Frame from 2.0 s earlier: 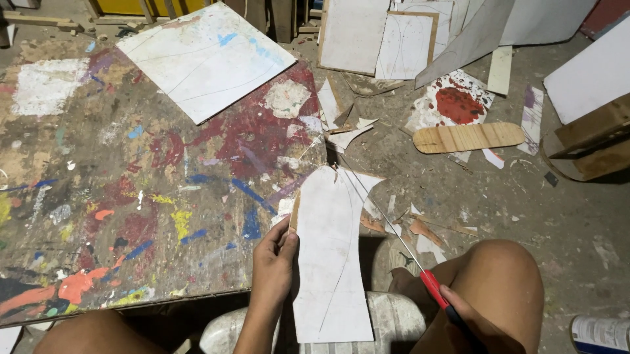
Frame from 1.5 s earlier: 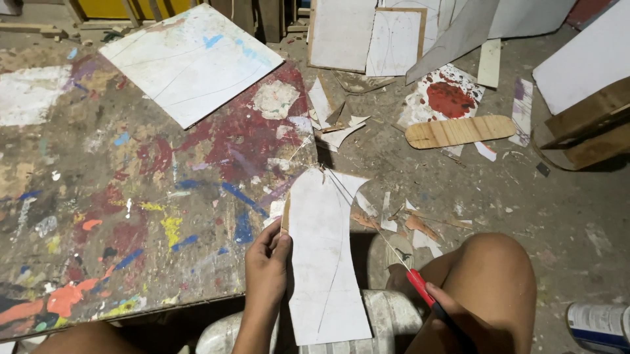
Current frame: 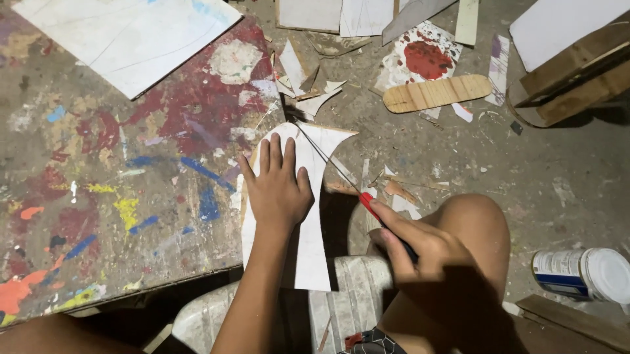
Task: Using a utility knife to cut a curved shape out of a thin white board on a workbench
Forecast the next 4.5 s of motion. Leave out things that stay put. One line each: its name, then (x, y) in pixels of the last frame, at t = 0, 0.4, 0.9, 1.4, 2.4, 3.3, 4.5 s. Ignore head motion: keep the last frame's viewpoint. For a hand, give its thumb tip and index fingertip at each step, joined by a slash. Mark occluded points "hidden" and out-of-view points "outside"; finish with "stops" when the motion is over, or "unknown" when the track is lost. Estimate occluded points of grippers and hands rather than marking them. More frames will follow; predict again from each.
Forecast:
long-bladed knife with red and black handle: (352, 185) (351, 178) (365, 164) (360, 186) (345, 168) (347, 176) (329, 164)
left hand: (304, 169)/(290, 139) (304, 170)/(290, 138) (304, 169)/(290, 138) (307, 171)/(292, 142) (309, 172)/(292, 141) (330, 179)/(292, 141) (331, 177)/(293, 140)
right hand: (387, 236)/(367, 199) (394, 218)/(375, 183) (413, 202)/(391, 164) (391, 230)/(393, 228) (369, 207)/(376, 213) (373, 211)/(376, 212) (347, 194)/(353, 197)

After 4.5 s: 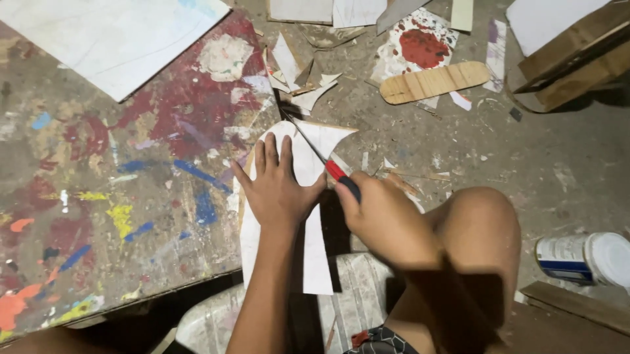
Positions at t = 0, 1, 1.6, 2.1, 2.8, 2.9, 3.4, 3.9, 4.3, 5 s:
long-bladed knife with red and black handle: (325, 161) (342, 144) (325, 133) (340, 134) (375, 180) (375, 183) (367, 173) (368, 170) (365, 157) (293, 130)
left hand: (327, 174)/(287, 138) (330, 172)/(290, 133) (330, 168)/(288, 133) (330, 169)/(287, 133) (316, 169)/(277, 137) (316, 169)/(279, 136) (316, 167)/(281, 131) (318, 166)/(281, 130) (319, 167)/(281, 130) (312, 178)/(283, 134)
right hand: (344, 193)/(351, 194) (373, 165)/(351, 147) (346, 153)/(331, 138) (370, 161)/(348, 135) (482, 239)/(405, 194) (427, 228)/(406, 196) (423, 231)/(394, 183) (418, 213)/(388, 178) (415, 190)/(385, 160) (302, 143)/(292, 133)

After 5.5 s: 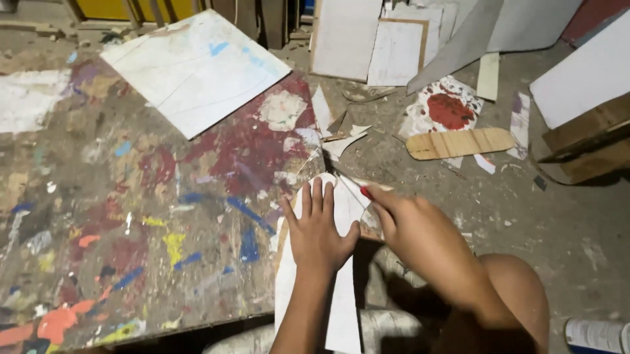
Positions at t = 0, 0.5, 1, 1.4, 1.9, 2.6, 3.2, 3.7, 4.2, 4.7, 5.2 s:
long-bladed knife with red and black handle: (360, 187) (410, 231) (415, 235) (412, 230) (381, 208) (380, 222) (383, 221) (398, 232) (387, 230) (353, 201) (352, 195)
right hand: (381, 208)/(364, 193) (456, 288)/(430, 240) (470, 295)/(442, 245) (457, 274)/(425, 236) (411, 243)/(389, 212) (406, 257)/(385, 221) (413, 260)/(390, 221) (429, 279)/(413, 236) (418, 279)/(395, 229) (371, 232)/(359, 206) (372, 225)/(358, 200)

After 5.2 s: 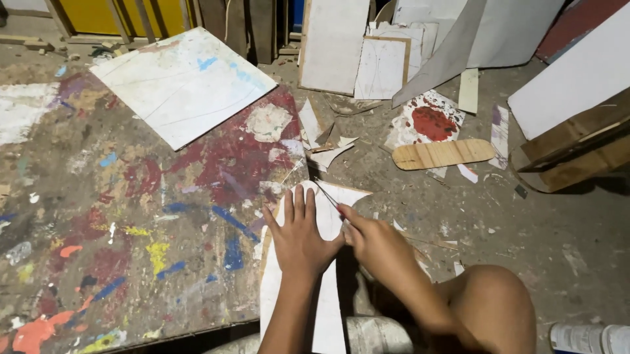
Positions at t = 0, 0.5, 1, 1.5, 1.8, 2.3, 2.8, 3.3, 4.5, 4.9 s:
long-bladed knife with red and black handle: (336, 205) (367, 236) (357, 227) (327, 198) (338, 211) (347, 213) (360, 229) (323, 193) (363, 214) (390, 236)
right hand: (355, 233)/(341, 210) (393, 276)/(374, 237) (379, 265)/(363, 235) (337, 215)/(327, 199) (357, 244)/(343, 214) (366, 240)/(352, 216) (383, 264)/(363, 226) (331, 209)/(322, 198) (388, 249)/(371, 218) (432, 278)/(404, 241)

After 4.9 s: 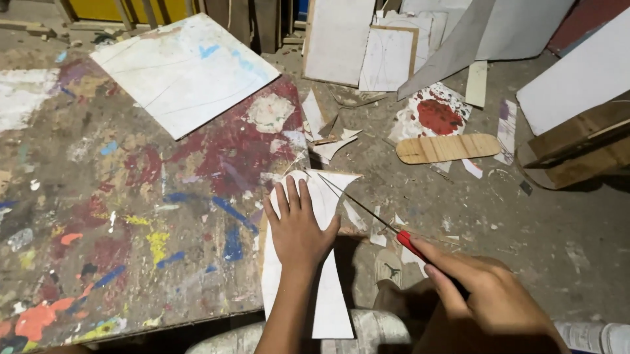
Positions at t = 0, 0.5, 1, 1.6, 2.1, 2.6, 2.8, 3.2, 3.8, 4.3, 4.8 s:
long-bladed knife with red and black handle: (391, 228) (388, 230) (389, 223) (366, 209) (374, 202) (347, 216) (349, 207) (327, 195) (354, 205) (339, 200) (324, 185)
right hand: (431, 271)/(404, 234) (433, 275)/(409, 237) (430, 262)/(401, 229) (401, 243)/(370, 210) (403, 223)/(380, 206) (371, 242)/(350, 211) (373, 235)/(351, 205) (347, 224)/(333, 203) (374, 236)/(351, 206) (359, 232)/(344, 204) (338, 210)/(328, 199)

